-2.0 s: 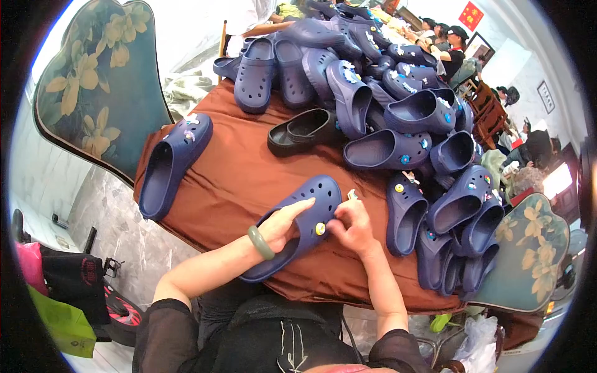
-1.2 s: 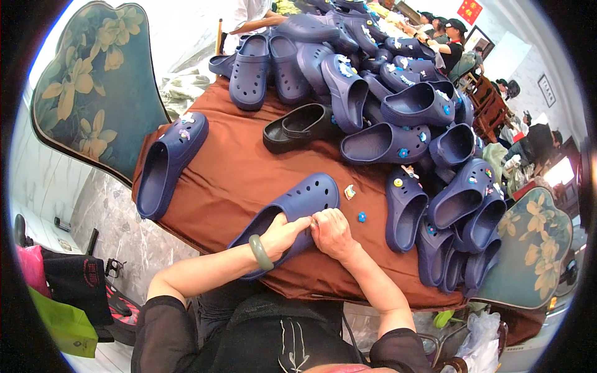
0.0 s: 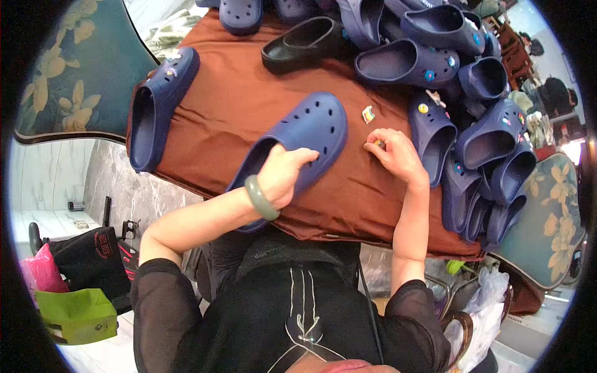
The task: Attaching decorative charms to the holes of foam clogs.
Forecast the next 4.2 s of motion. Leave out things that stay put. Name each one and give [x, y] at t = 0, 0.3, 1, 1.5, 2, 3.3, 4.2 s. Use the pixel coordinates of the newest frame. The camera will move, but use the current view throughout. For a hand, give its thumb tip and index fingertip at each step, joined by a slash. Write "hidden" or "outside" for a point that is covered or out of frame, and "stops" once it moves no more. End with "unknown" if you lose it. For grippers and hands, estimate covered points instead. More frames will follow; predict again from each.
navy foam clog: [291, 154] [283, 157] [278, 160] [278, 160] [274, 163] [284, 162] [283, 162]
round yellow charm: [379, 143] [381, 149] [381, 149] [381, 149] [381, 149] [381, 149] [358, 164]
white striped charm: [368, 115] [366, 114] [312, 101] [300, 107] [301, 108] [299, 96] [299, 96]
left hand: [316, 152]/[319, 134] [307, 154]/[309, 138] [309, 144]/[319, 137] [305, 155]/[313, 143] [308, 154]/[315, 136] [315, 148]/[318, 143] [299, 171]/[312, 162]
right hand: [369, 147]/[373, 145] [373, 126]/[378, 118] [327, 107]/[327, 98] [315, 125]/[313, 112] [308, 115]/[314, 112] [346, 100]/[341, 98] [361, 166]/[364, 158]

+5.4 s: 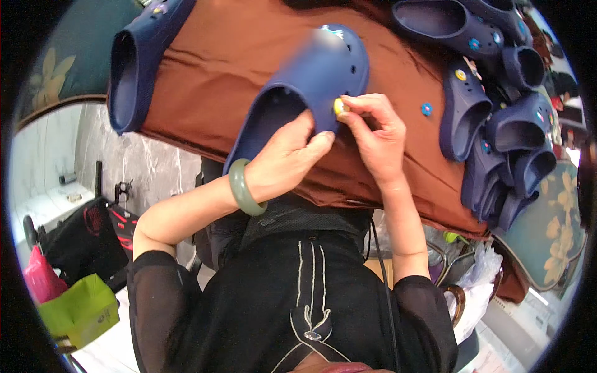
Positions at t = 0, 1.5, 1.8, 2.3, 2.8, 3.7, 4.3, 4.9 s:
navy foam clog: [298, 104] [281, 116] [283, 107] [290, 113] [279, 83] [183, 42] [175, 59] [175, 59]
navy foam clog: [519, 123] [519, 123] [519, 123] [519, 123] [519, 123] [519, 123] [520, 113] [416, 99]
round yellow charm: [339, 107] [197, 31] stops
blue flower charm: [426, 109] [313, 53] [308, 48] [224, 22] [165, 15] stops
left hand: [330, 136]/[338, 110] [312, 78]/[333, 74] [315, 70]/[336, 67] [326, 94]/[342, 87] [322, 109]/[335, 72] [200, 101]/[171, 78] [309, 135]/[309, 98] [388, 229]/[407, 201]
right hand: [339, 117]/[344, 99] [336, 51]/[329, 46] [342, 47]/[328, 45] [330, 70]/[320, 59] [399, 53]/[390, 39] [361, 69]/[361, 63] [531, 122]/[542, 109] [463, 112]/[473, 86]

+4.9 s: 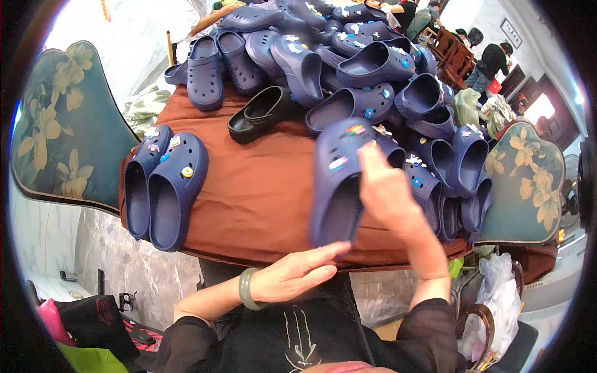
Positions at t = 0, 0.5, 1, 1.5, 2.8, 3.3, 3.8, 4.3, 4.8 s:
navy foam clog: [340, 182] [279, 223] [285, 219] [285, 220] [282, 222] [283, 223] [278, 219] stops
rainbow-colored charm: [355, 130] [329, 159] [304, 186] [306, 187] hidden hidden hidden [304, 187] [300, 184]
left hand: [328, 270]/[343, 251] [274, 205]/[291, 201] [294, 216]/[297, 202] [294, 216]/[299, 205] [290, 221]/[297, 211] [291, 222]/[297, 214] [286, 222]/[292, 207] [285, 216]/[294, 191] [271, 197]/[291, 190]
right hand: [371, 174]/[369, 151] [282, 207]/[295, 197] [303, 196]/[291, 187] [305, 192]/[292, 185] [298, 185]/[293, 181] [300, 188]/[294, 184] [297, 190]/[298, 186] [302, 190]/[298, 180] [302, 190]/[303, 185]

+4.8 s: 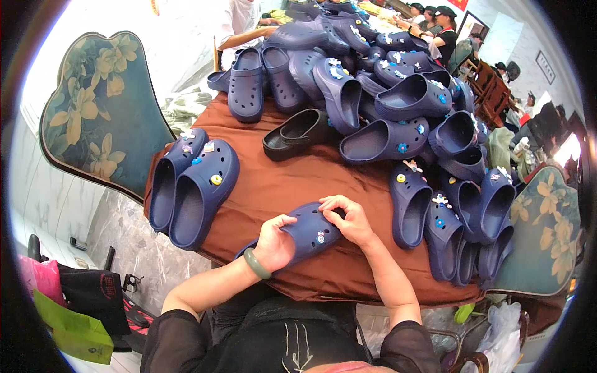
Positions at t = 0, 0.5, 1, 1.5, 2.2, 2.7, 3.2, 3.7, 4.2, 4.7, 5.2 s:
navy foam clog: [297, 235] [297, 236] [299, 236] [301, 235] [302, 240] [283, 243] [284, 250] [286, 245] [282, 217] [282, 213] [283, 221]
rainbow-colored charm: [323, 209] [328, 214] [337, 203] [344, 193] [354, 200] hidden hidden hidden [347, 204] [329, 210] hidden
white and blue oblong charm: [288, 222] [288, 222] [288, 222] [288, 222] [288, 222] [288, 222] [296, 213] [304, 203] [338, 193] hidden hidden
pink and white round charm: [321, 237] [321, 237] [321, 237] [321, 237] [321, 237] [321, 237] [321, 237] [321, 237] [321, 237] [306, 203] [324, 190]
left hand: [292, 217]/[313, 213] [287, 220]/[312, 215] [286, 224]/[311, 216] [301, 229]/[316, 217] [304, 231]/[317, 221] [306, 247]/[310, 227] [308, 255]/[314, 240] [308, 247]/[315, 230] [291, 212]/[299, 207] [288, 203]/[295, 201] [294, 214]/[297, 220]
right hand: [324, 215]/[326, 210] [327, 222]/[321, 208] [335, 197]/[330, 199] [350, 184]/[339, 186] [355, 190]/[348, 189] [329, 204]/[322, 203] [287, 228]/[286, 229] [307, 193]/[300, 210] [345, 189]/[335, 191] [307, 209]/[312, 205] [309, 208]/[312, 204]

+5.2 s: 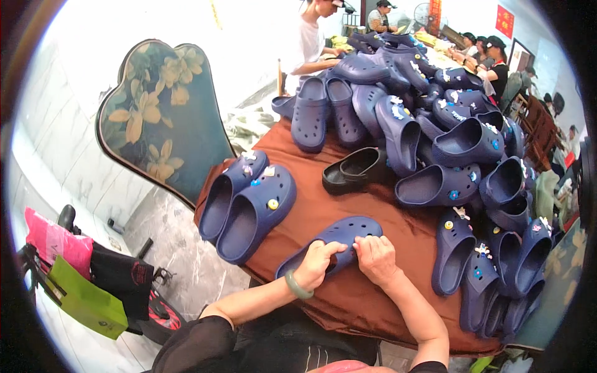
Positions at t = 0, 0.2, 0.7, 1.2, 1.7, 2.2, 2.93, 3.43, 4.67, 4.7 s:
pink and white round charm: [376, 226] [383, 222] [398, 213] hidden hidden hidden hidden hidden hidden hidden
left hand: [343, 245]/[345, 250] [344, 243]/[349, 244] [343, 239]/[351, 236] [344, 239]/[352, 236] [344, 238]/[353, 234] [344, 238]/[352, 235] [344, 238]/[352, 235] [344, 238]/[352, 235] [346, 245]/[353, 240] [344, 246]/[351, 240]
right hand: [358, 240]/[362, 237] [360, 234]/[363, 235] [405, 209]/[396, 208] [399, 212]/[392, 212] [395, 217]/[395, 213] [393, 220]/[396, 213] [392, 222]/[395, 216] [392, 223]/[397, 219] [396, 214]/[389, 217] [395, 214]/[387, 217]

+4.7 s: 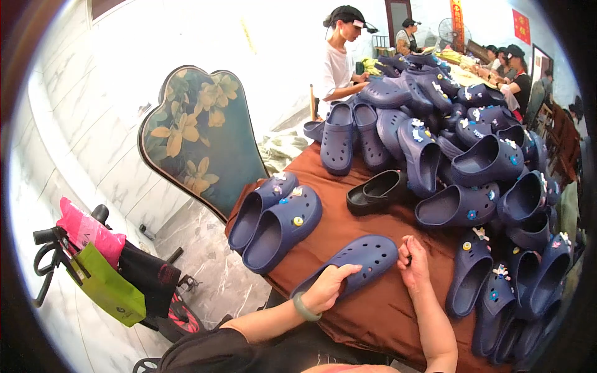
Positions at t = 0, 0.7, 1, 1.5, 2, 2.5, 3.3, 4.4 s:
right hand: [413, 237]/[405, 240] [407, 240]/[401, 239] [410, 239]/[403, 235] [412, 241]/[407, 238] [412, 243]/[406, 239] [410, 245]/[408, 240] [406, 245]/[409, 238] [402, 251]/[412, 251]

